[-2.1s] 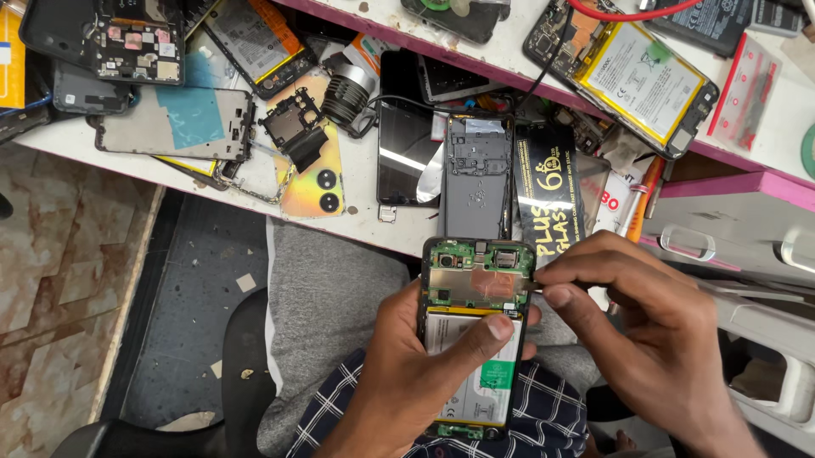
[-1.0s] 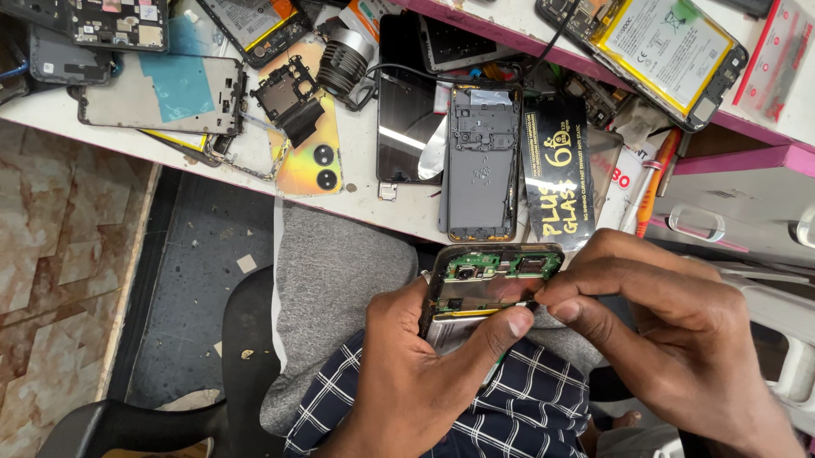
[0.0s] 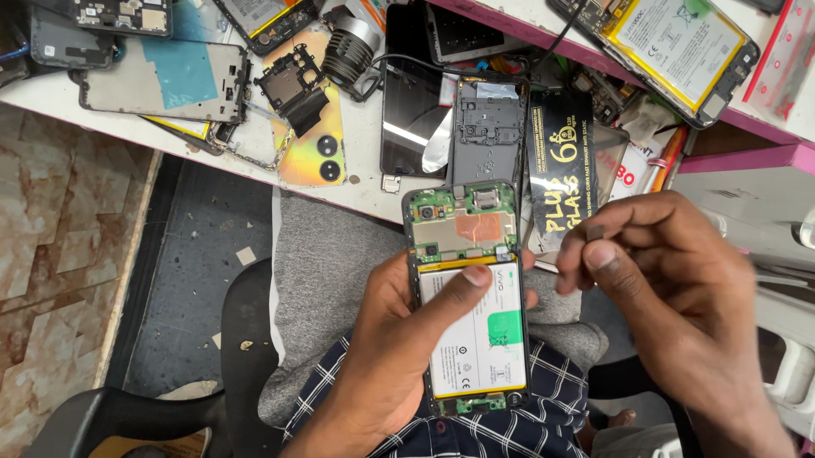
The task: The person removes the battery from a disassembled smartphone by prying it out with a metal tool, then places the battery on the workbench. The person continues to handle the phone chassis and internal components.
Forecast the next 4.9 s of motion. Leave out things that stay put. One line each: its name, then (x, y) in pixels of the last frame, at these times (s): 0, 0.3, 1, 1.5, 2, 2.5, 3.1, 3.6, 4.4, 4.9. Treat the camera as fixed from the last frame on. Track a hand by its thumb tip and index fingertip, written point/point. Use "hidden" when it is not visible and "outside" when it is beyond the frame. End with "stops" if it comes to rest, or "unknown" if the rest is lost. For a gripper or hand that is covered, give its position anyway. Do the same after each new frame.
opened smartphone with white battery and green circuit board: (467, 298) (458, 290) (471, 289) (482, 290) (484, 288) (492, 285) (494, 289) (494, 288) (493, 287) (479, 278)
small flat metal pry blade: (593, 234) (567, 238) (480, 289) (481, 287) (480, 287) (489, 280) (481, 300) (486, 284) (488, 279) (484, 276)
left hand: (484, 271)/(502, 250) (399, 225)/(482, 223) (396, 242)/(492, 226) (424, 252)/(497, 235) (432, 248)/(512, 237) (439, 245)/(520, 233) (441, 246)/(521, 231) (434, 243)/(513, 228) (441, 242)/(518, 226) (407, 227)/(505, 223)
right hand: (598, 252)/(593, 226) (577, 257)/(562, 226) (505, 321)/(499, 274) (494, 313)/(492, 271) (495, 314)/(494, 279) (510, 302)/(505, 271) (509, 315)/(496, 302) (510, 303)/(500, 273) (510, 296)/(501, 270) (510, 290)/(506, 270)

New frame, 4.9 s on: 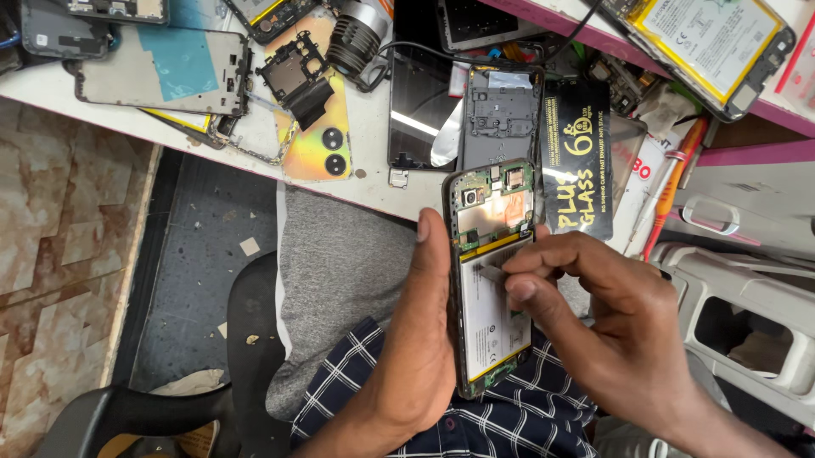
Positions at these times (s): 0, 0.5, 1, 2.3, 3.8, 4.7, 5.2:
opened smartphone with white battery and green circuit board: (492, 277) (500, 280) (504, 277) (501, 262) (504, 257) (515, 263) (502, 267)
left hand: (415, 224)/(517, 218) (431, 228)/(520, 215) (437, 228)/(521, 216) (453, 253)/(522, 203) (454, 237)/(521, 215) (476, 243)/(535, 219) (460, 248)/(518, 220)
right hand: (522, 288)/(518, 267) (516, 281)/(513, 263) (519, 280)/(515, 264) (518, 281)/(524, 261) (516, 280)/(523, 260) (519, 304)/(554, 286) (519, 281)/(523, 260)

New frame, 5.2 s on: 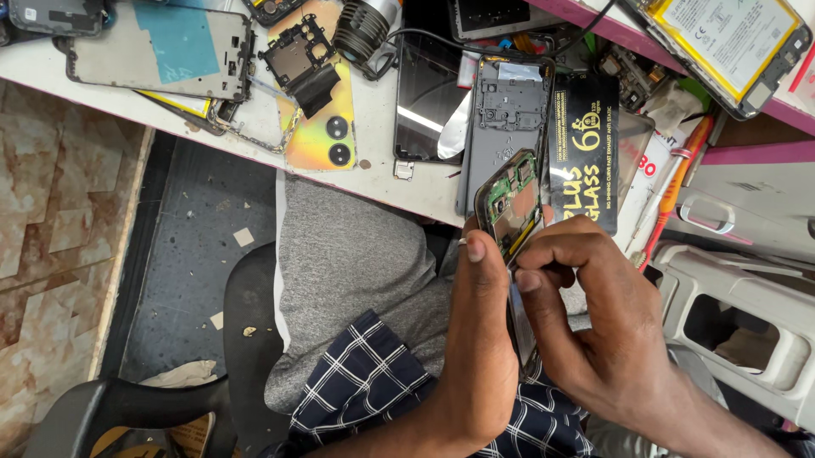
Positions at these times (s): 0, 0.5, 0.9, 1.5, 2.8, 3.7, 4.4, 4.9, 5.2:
opened smartphone with white battery and green circuit board: (514, 262) (523, 259) (539, 256) (522, 245) (507, 249) (507, 234) (525, 234) (516, 237) (508, 240)
left hand: (474, 242)/(529, 214) (485, 248)/(534, 202) (508, 242)/(537, 197) (446, 213)/(507, 187) (474, 236)/(468, 233) (472, 230)/(470, 216) (476, 243)/(474, 233) (484, 227)/(485, 210) (482, 236)/(481, 226)
right hand: (529, 275)/(535, 255) (531, 277)/(549, 248) (543, 275)/(585, 258) (601, 234)/(629, 199) (522, 289)/(537, 277) (519, 273)/(542, 281) (536, 271)/(529, 253) (523, 270)/(535, 258) (517, 279)/(527, 256)

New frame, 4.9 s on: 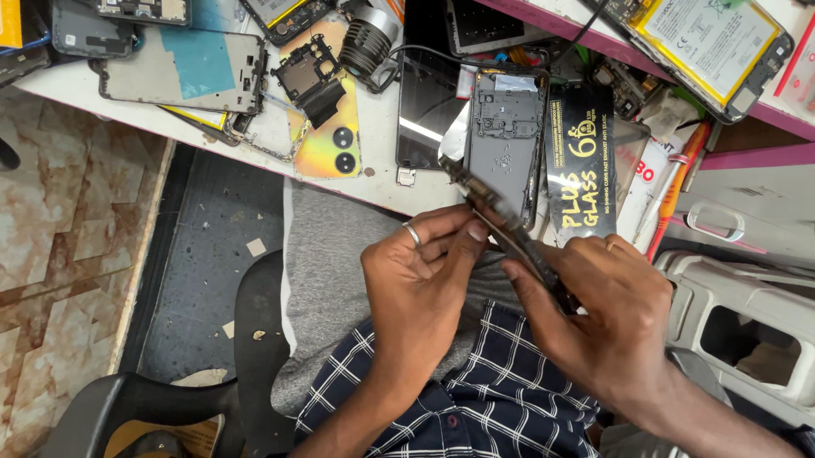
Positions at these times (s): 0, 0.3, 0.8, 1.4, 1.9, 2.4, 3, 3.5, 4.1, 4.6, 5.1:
opened smartphone with white battery and green circuit board: (512, 238) (504, 241) (532, 219) (468, 241) (485, 307) (487, 303) (483, 302) (476, 302) (475, 321) (491, 325) (505, 299)
left hand: (481, 228)/(483, 212) (480, 237)/(479, 228) (476, 233)/(476, 224) (464, 254)/(455, 200) (482, 294)/(474, 266) (489, 293)/(480, 271) (476, 294)/(469, 263) (470, 292)/(463, 253) (471, 306)/(471, 274) (493, 319)/(493, 286) (487, 289)/(484, 264)
right hand: (520, 270)/(531, 258) (514, 278)/(523, 256) (543, 250)/(538, 250) (552, 241)/(563, 230) (516, 274)/(527, 264) (530, 256)/(525, 252) (505, 263)/(514, 249) (503, 257)/(509, 255) (501, 297)/(496, 248) (511, 269)/(522, 283) (601, 212)/(536, 232)

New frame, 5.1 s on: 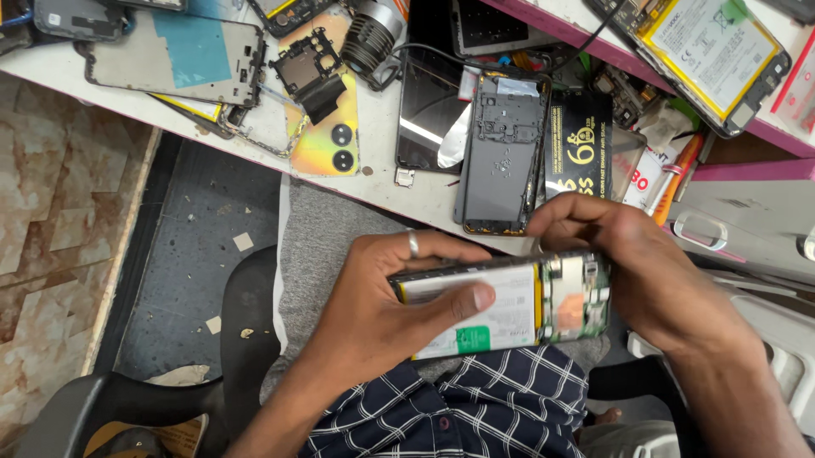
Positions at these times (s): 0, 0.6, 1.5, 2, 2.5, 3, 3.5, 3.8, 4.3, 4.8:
opened smartphone with white battery and green circuit board: (503, 305) (517, 243) (559, 240) (557, 241) (565, 235) (565, 237) (566, 237) (562, 238) (559, 239) (554, 239)
left hand: (486, 295)/(483, 270) (461, 249)/(457, 252) (542, 365)/(515, 296) (572, 384)/(523, 305) (582, 378)/(514, 325) (584, 383)/(535, 310) (585, 380)/(526, 319) (585, 385)/(530, 305) (581, 381)/(510, 322) (572, 380)/(520, 310)
right hand: (598, 221)/(532, 239) (512, 282)/(498, 265) (573, 246)/(545, 234) (581, 224)/(545, 239) (590, 222)/(549, 232) (595, 219)/(554, 231) (594, 222)/(553, 228) (589, 224)/(549, 234) (586, 228)/(547, 242) (580, 228)/(546, 240)

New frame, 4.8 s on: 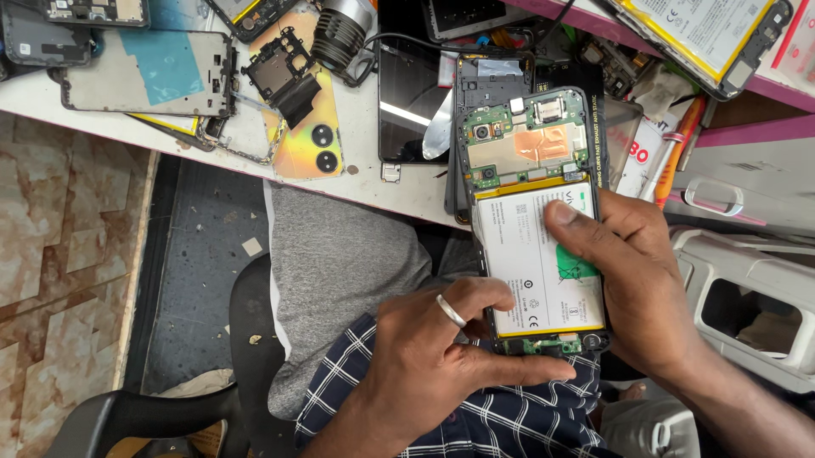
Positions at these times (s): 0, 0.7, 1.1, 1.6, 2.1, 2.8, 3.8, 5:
opened smartphone with white battery and green circuit board: (535, 226) (590, 211) (590, 231) (600, 236) (609, 228) (617, 227) (618, 223) (559, 256)
left hand: (560, 373)/(502, 304) (526, 319)/(477, 284) (480, 275)/(474, 241) (490, 274)/(480, 237) (488, 276)/(482, 233) (501, 273)/(489, 236) (500, 265)/(485, 250) (484, 272)/(474, 268)
right hand: (562, 212)/(529, 227) (607, 232)/(583, 226) (579, 266)/(578, 278) (585, 273)/(584, 267) (609, 261)/(600, 259) (615, 259)/(601, 260) (608, 258)/(615, 219) (546, 299)/(561, 251)

